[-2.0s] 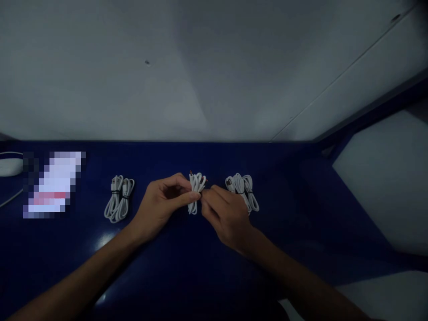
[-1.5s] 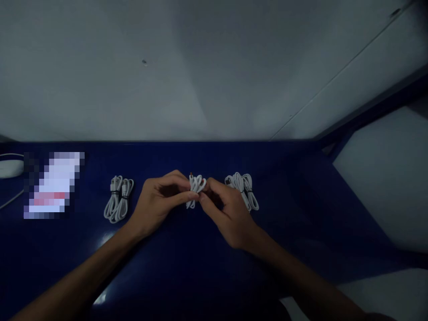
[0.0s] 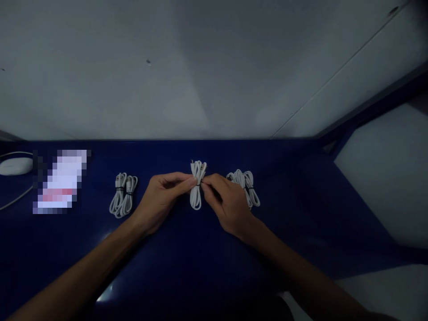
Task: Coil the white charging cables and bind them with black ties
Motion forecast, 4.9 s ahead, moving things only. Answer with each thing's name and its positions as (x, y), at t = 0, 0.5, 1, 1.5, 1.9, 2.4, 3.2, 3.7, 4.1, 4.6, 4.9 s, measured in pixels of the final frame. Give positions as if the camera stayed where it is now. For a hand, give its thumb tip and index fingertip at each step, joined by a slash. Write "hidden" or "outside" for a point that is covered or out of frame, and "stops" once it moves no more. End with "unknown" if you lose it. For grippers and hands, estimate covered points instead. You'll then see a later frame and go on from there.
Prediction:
left hand: (198, 180)/(198, 182) (198, 179)/(200, 180) (196, 177)/(196, 187) (196, 176)/(204, 177) (197, 178)/(205, 183) (199, 180)/(199, 192) (201, 182)/(198, 185) (203, 186)/(198, 188) (198, 179)/(202, 189) (201, 180)/(202, 178) (201, 183)/(200, 171)
right hand: (203, 187)/(198, 192) (203, 180)/(201, 195) (200, 184)/(203, 187) (201, 190)/(205, 181) (203, 187)/(200, 183) (204, 185)/(202, 185) (204, 193)/(198, 190) (201, 195)/(200, 200) (206, 190)/(200, 186) (198, 191)/(205, 180) (195, 193)/(196, 181)

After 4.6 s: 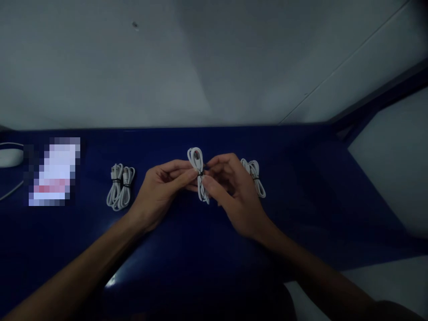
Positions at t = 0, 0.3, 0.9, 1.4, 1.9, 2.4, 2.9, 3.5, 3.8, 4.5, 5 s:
coiled white charging cable with black tie: (199, 175) (200, 172) (202, 166) (205, 166) (206, 168) (204, 167) (206, 168) (207, 171) (209, 174) (206, 169) (206, 178)
left hand: (202, 170)/(203, 168) (202, 174)/(201, 160) (204, 178)/(200, 162) (201, 176)/(206, 161) (201, 171)/(208, 168) (201, 171)/(206, 171) (202, 173)/(203, 176) (204, 177)/(203, 188) (205, 180)/(202, 192) (202, 176)/(203, 170) (205, 181)/(208, 173)
right hand: (199, 183)/(206, 170) (196, 185)/(197, 171) (206, 171)/(205, 173) (204, 176)/(201, 176) (208, 174)/(205, 180) (208, 176)/(208, 172) (208, 175)/(208, 177) (207, 178)/(209, 180) (207, 182)/(210, 185) (214, 172)/(214, 173) (208, 173)/(205, 169)

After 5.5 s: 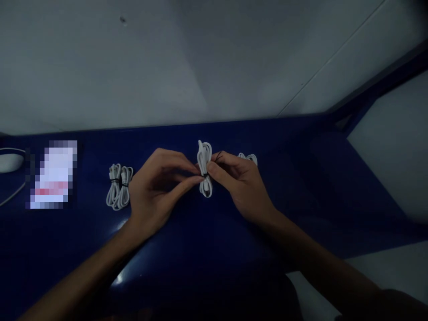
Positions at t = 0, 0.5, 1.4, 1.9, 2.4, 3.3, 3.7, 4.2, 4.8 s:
coiled white charging cable with black tie: (205, 169) (202, 178) (206, 179) (207, 179) (206, 176) (206, 166) (202, 167) (192, 162) (195, 161)
left hand: (203, 179)/(197, 170) (202, 185)/(203, 181) (204, 184)/(203, 181) (201, 182)/(202, 181) (206, 183)/(202, 181) (208, 178)/(203, 157) (204, 173)/(203, 160) (196, 165)/(194, 158) (194, 164)/(195, 159)
right hand: (201, 167)/(198, 170) (200, 170)/(195, 180) (204, 170)/(203, 184) (204, 169)/(203, 182) (204, 168)/(202, 182) (205, 161)/(212, 166) (201, 170)/(208, 173) (198, 171)/(200, 176) (197, 172)/(204, 174)

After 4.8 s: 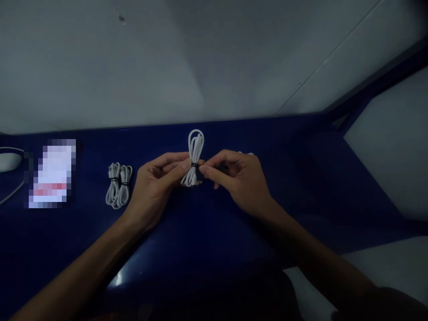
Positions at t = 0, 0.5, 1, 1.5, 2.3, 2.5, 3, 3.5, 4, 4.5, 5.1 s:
coiled white charging cable with black tie: (194, 160) (197, 160) (199, 168) (200, 166) (206, 174) (207, 177) (206, 172) (200, 167) (199, 161) (190, 164) (192, 162)
left hand: (193, 163)/(194, 157) (194, 164)/(193, 159) (193, 168)/(195, 179) (198, 166)/(200, 176) (200, 174)/(207, 193) (201, 173)/(209, 200) (199, 166)/(208, 193) (194, 162)/(195, 180) (182, 152)/(194, 155) (187, 154)/(199, 156) (194, 162)/(199, 169)
right hand: (197, 170)/(203, 173) (195, 173)/(202, 176) (197, 181)/(203, 180) (196, 176)/(204, 177) (192, 186)/(204, 183) (191, 188)/(216, 189) (191, 181)/(219, 184) (204, 160)/(202, 161) (200, 165)/(207, 168) (193, 175)/(198, 180) (198, 168)/(194, 180)

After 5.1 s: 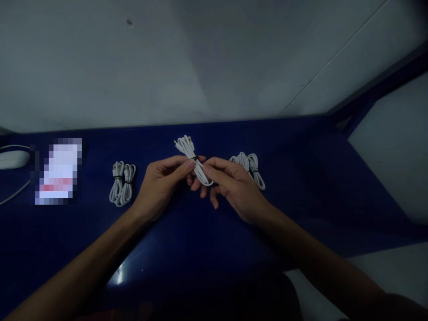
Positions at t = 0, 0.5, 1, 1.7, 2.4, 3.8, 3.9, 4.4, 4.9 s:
coiled white charging cable with black tie: (195, 160) (193, 161) (193, 161) (196, 169) (195, 159) (193, 151) (191, 150) (194, 160) (194, 166)
left hand: (197, 160)/(201, 168) (189, 165)/(189, 154) (191, 164)/(192, 159) (194, 164)/(194, 164) (198, 163)/(203, 159) (187, 154)/(176, 125) (187, 154)/(175, 126) (186, 154)/(184, 135) (187, 155)/(191, 143)
right hand: (200, 167)/(196, 179) (198, 171)/(192, 179) (197, 176)/(195, 180) (196, 180)/(193, 186) (196, 176)/(193, 175) (215, 152)/(215, 162) (214, 153)/(211, 158) (208, 157)/(198, 168) (201, 166)/(194, 177)

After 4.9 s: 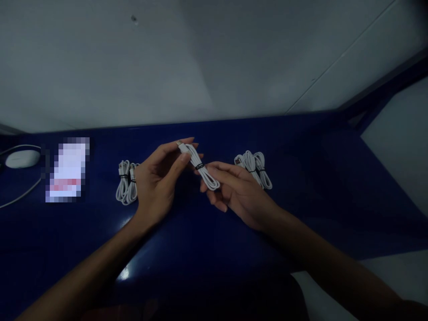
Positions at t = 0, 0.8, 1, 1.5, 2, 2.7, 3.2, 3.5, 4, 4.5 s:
coiled white charging cable with black tie: (199, 166) (214, 180) (213, 176) (202, 177) (196, 184) (274, 159) (259, 170) stops
left hand: (192, 154)/(196, 142) (201, 162)/(210, 154) (203, 161)/(210, 148) (199, 158)/(201, 140) (201, 157)/(213, 157) (211, 172)/(215, 158) (215, 178)/(216, 161) (215, 178)/(217, 161) (216, 178)/(218, 162) (185, 159)/(193, 156)
right hand: (206, 166)/(199, 176) (209, 160)/(203, 186) (204, 168)/(205, 182) (201, 171)/(193, 181) (195, 177)/(187, 186) (269, 153)/(275, 162) (255, 165)/(262, 171) (255, 165)/(263, 165) (258, 161)/(262, 164) (267, 154)/(268, 155)

